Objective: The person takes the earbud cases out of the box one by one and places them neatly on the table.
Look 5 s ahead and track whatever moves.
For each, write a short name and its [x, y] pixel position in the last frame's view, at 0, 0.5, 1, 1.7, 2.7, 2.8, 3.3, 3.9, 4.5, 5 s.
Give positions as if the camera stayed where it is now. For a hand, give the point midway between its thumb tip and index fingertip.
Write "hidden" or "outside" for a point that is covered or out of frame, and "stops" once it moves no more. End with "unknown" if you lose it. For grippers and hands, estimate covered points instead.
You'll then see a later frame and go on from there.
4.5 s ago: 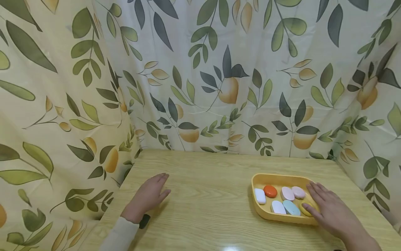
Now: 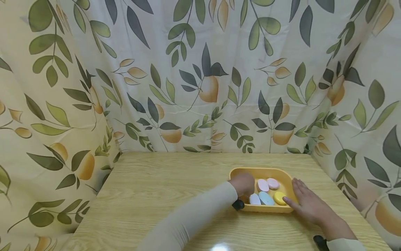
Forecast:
white earbud case: hidden hidden hidden [247, 195] [241, 180] [239, 179] [223, 179] [205, 179] [191, 183] [178, 187]
left hand: [253, 189] [248, 192] [251, 192] [255, 190] [252, 177] [249, 176] [233, 175] [215, 175] [200, 179] [188, 182]

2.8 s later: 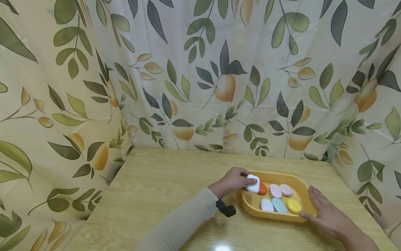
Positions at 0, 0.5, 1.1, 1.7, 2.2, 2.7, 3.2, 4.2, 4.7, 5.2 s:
white earbud case: [253, 183] [236, 181] [216, 180] [202, 183] [188, 186] [183, 185] [178, 184] [196, 182] stops
left hand: [262, 180] [245, 178] [226, 176] [210, 179] [198, 181] [193, 180] [188, 179] [205, 177] [204, 179] [203, 180]

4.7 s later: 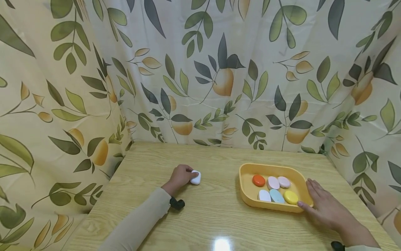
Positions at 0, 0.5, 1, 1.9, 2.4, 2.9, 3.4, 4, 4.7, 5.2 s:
left hand: [203, 173] [202, 174] [201, 174] [206, 166] [219, 165] [234, 164] [249, 164] [262, 171] [264, 176] [263, 179]

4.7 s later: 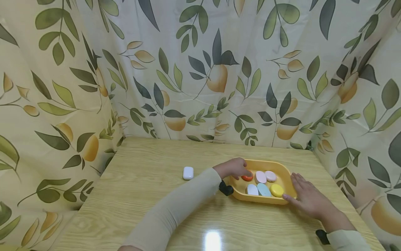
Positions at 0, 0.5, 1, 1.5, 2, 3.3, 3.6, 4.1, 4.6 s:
round red-orange earbud case: [247, 176] [247, 176] [247, 176] [247, 177] [248, 178] [254, 180] stops
left hand: [256, 171] [255, 175] [254, 175] [255, 176] [255, 176] [260, 181] [260, 180] [262, 179] [265, 176]

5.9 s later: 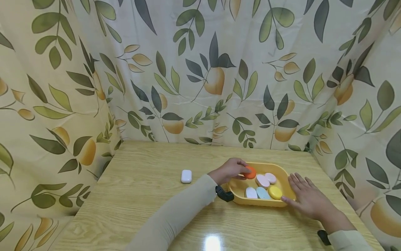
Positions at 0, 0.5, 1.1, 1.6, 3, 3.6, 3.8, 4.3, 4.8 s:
round red-orange earbud case: [249, 172] [247, 171] [240, 169] [231, 169] [206, 168] [201, 167] [199, 168] [193, 168] [187, 168]
left hand: [257, 169] [254, 168] [248, 167] [238, 166] [214, 164] [208, 165] [207, 165] [200, 165] [194, 166]

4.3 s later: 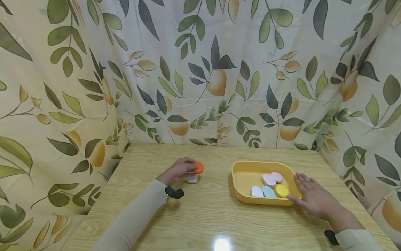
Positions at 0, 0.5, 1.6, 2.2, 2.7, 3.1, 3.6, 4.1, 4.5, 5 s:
round red-orange earbud case: [197, 168] [192, 168] [182, 173] [180, 176] stops
left hand: [205, 165] [199, 166] [189, 169] [187, 172] [188, 173] [188, 174] [187, 174] [187, 174] [186, 173] [189, 167]

